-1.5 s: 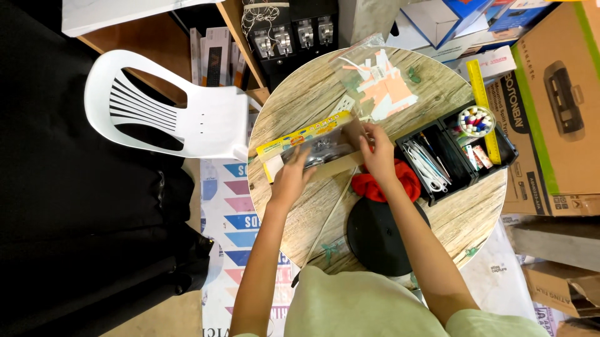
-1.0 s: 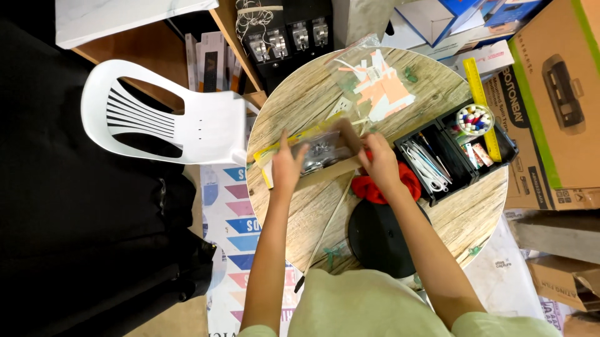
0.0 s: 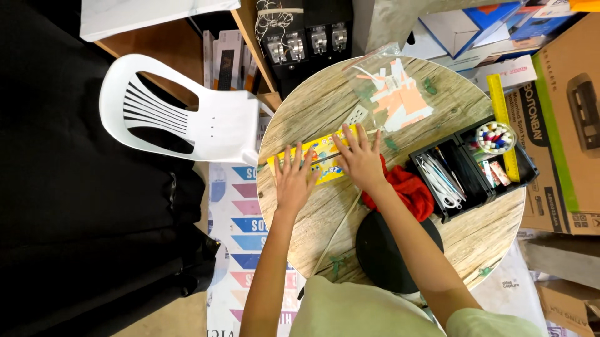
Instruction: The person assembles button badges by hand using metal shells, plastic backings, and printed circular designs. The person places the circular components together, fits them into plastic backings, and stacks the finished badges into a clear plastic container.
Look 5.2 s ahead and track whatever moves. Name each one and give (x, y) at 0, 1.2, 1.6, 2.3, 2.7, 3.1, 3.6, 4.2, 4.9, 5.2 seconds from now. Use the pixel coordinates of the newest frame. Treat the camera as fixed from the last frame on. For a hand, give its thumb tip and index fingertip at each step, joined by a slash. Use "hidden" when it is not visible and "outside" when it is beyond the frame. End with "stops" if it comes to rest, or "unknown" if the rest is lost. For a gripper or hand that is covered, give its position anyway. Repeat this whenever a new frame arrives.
yellow cardboard box: (319, 161) (310, 173) (302, 199) hidden hidden hidden hidden hidden hidden hidden
left hand: (319, 171)/(310, 147) (333, 191)/(316, 158) (434, 242)/(438, 210) outside outside outside outside outside outside outside
right hand: (340, 156)/(334, 133) (336, 204)/(322, 168) (430, 251)/(453, 216) outside outside outside outside outside outside outside

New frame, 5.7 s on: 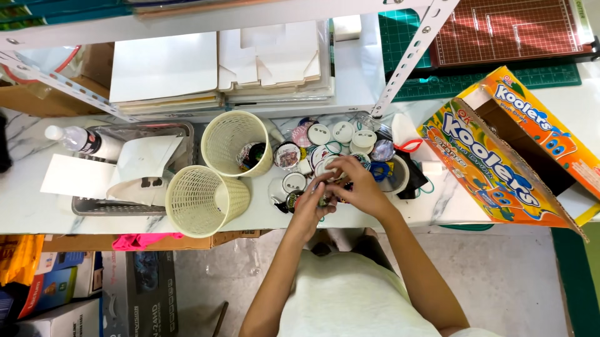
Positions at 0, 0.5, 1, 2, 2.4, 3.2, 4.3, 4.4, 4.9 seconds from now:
stack of button badges: (319, 195) (295, 197) (307, 195) (304, 193) (296, 192) (289, 183) (330, 184) (348, 184) (335, 173)
left hand: (315, 185)/(328, 177) (297, 188)/(299, 184) (307, 193)/(307, 184) (303, 193)/(302, 178) (301, 195)/(298, 175) (302, 184)/(293, 167) (339, 186)/(336, 170) (357, 186)/(356, 169) (344, 176)/(341, 160)
right hand: (329, 194)/(327, 174) (328, 179)/(325, 166) (322, 183)/(316, 175) (316, 181)/(317, 174) (316, 182)/(317, 159) (332, 172)/(340, 167) (377, 173)/(379, 161) (438, 171)/(439, 157) (440, 162)/(441, 146)

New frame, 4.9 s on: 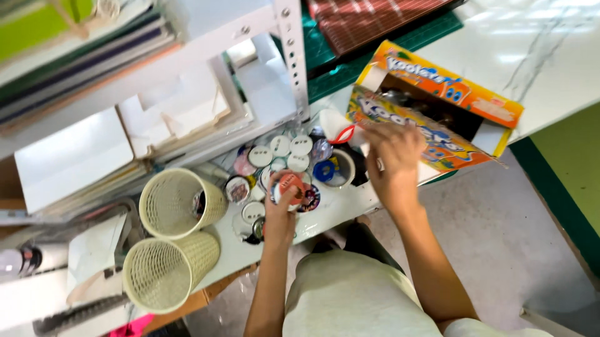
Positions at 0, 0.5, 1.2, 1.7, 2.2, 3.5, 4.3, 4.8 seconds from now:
stack of button badges: (288, 190) (230, 236) (232, 234) (242, 236) (251, 235) (251, 238) (243, 243) (231, 252)
red button badge: (262, 231) (263, 227) (254, 220) (250, 224) (251, 233) (249, 240) hidden hidden
left hand: (296, 190)/(289, 175) (230, 230)/(225, 218) (238, 227)/(230, 217) (254, 233)/(243, 220) (261, 235)/(248, 221) (248, 238)/(244, 219) (236, 247)/(237, 227) (219, 264)/(222, 238)
right hand: (370, 149)/(364, 135) (271, 236)/(264, 214) (274, 219)/(275, 217) (268, 215)/(262, 208) (268, 215)/(265, 210) (257, 225)/(260, 218) (239, 241)/(231, 230) (254, 223)/(235, 203)

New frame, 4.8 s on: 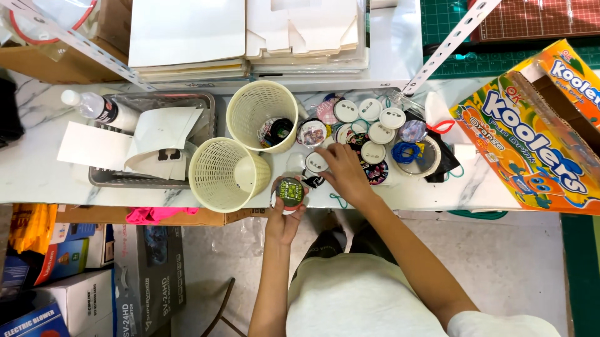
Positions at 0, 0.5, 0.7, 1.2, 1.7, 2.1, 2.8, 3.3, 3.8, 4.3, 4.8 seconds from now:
cream mesh basket: (228, 174) (228, 174) (228, 174) (239, 181) (249, 193) (256, 214) (253, 198) (255, 178) (248, 192) stops
stack of button badges: (288, 194) (295, 192) (281, 215) (202, 238) (187, 245) (187, 259) (199, 263) (210, 241) (244, 206) (279, 194) (378, 170)
left hand: (277, 199)/(282, 177) (287, 203)/(291, 175) (284, 236)/(278, 196) (201, 253)/(184, 225) (185, 263)/(168, 233) (186, 281)/(166, 248) (200, 280)/(179, 251) (222, 247)/(194, 228) (269, 205)/(242, 190) (296, 199)/(276, 174) (375, 177)/(365, 155)
right hand: (322, 176)/(314, 149) (309, 215)/(304, 192) (298, 237)/(296, 213) (254, 221)/(246, 206) (279, 219)/(274, 211) (279, 204)/(275, 199) (262, 220)/(260, 207) (281, 214)/(265, 208) (279, 224)/(265, 186) (297, 220)/(298, 176) (374, 200)/(400, 154)

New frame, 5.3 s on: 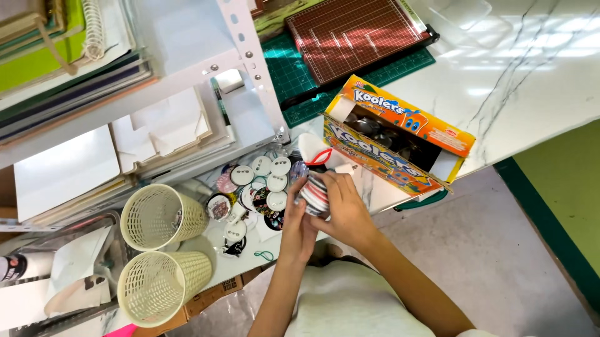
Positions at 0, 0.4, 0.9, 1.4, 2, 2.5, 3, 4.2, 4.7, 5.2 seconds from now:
orange Koolers box: (396, 139) (396, 139) (369, 148) (419, 134) (537, 89) (548, 87) stops
clear plastic container: (459, 11) (459, 11) (459, 11) (459, 11) (459, 11) (465, 39) (413, 102) (370, 111) (368, 115) (381, 112)
stack of button badges: (315, 195) (318, 199) (340, 193) (404, 172) (484, 128) (431, 138) (401, 126) (383, 115) (372, 114) (352, 131)
left hand: (302, 199)/(302, 177) (305, 195)/(309, 181) (343, 186)/(341, 172) (411, 165)/(405, 151) (494, 120)/(483, 109) (431, 125)/(420, 116) (404, 121)/(391, 107) (387, 126)/(388, 107) (376, 120)/(360, 96) (375, 157)/(343, 116)
right hand: (312, 215)/(323, 173) (319, 237)/(316, 182) (399, 187)/(427, 135) (471, 173)/(493, 124) (579, 112)/outside (452, 72)/(458, 50) (439, 125)/(435, 121) (404, 130)/(398, 117) (370, 128)/(368, 99) (349, 140)/(358, 111)

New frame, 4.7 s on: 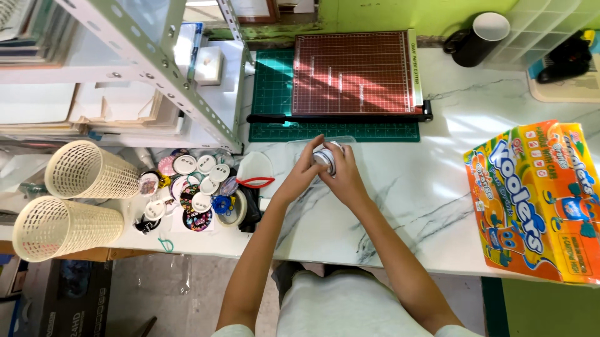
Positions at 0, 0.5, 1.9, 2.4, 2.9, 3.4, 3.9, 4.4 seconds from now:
clear plastic container: (322, 157) (339, 159) (330, 157) stops
stack of button badges: (324, 158) (310, 164) stops
left hand: (324, 166)/(321, 136) (316, 199)/(298, 148) (316, 204)/(304, 154) (317, 203)/(302, 157) (312, 200)/(303, 156) (309, 184)/(301, 160) (307, 182)/(298, 158) (296, 181)/(286, 155)
right hand: (319, 171)/(327, 141) (304, 171)/(323, 147) (309, 185)/(318, 151) (307, 180)/(322, 147) (303, 170)/(317, 147) (304, 174)/(320, 152) (316, 179)/(319, 154) (318, 179)/(321, 157)

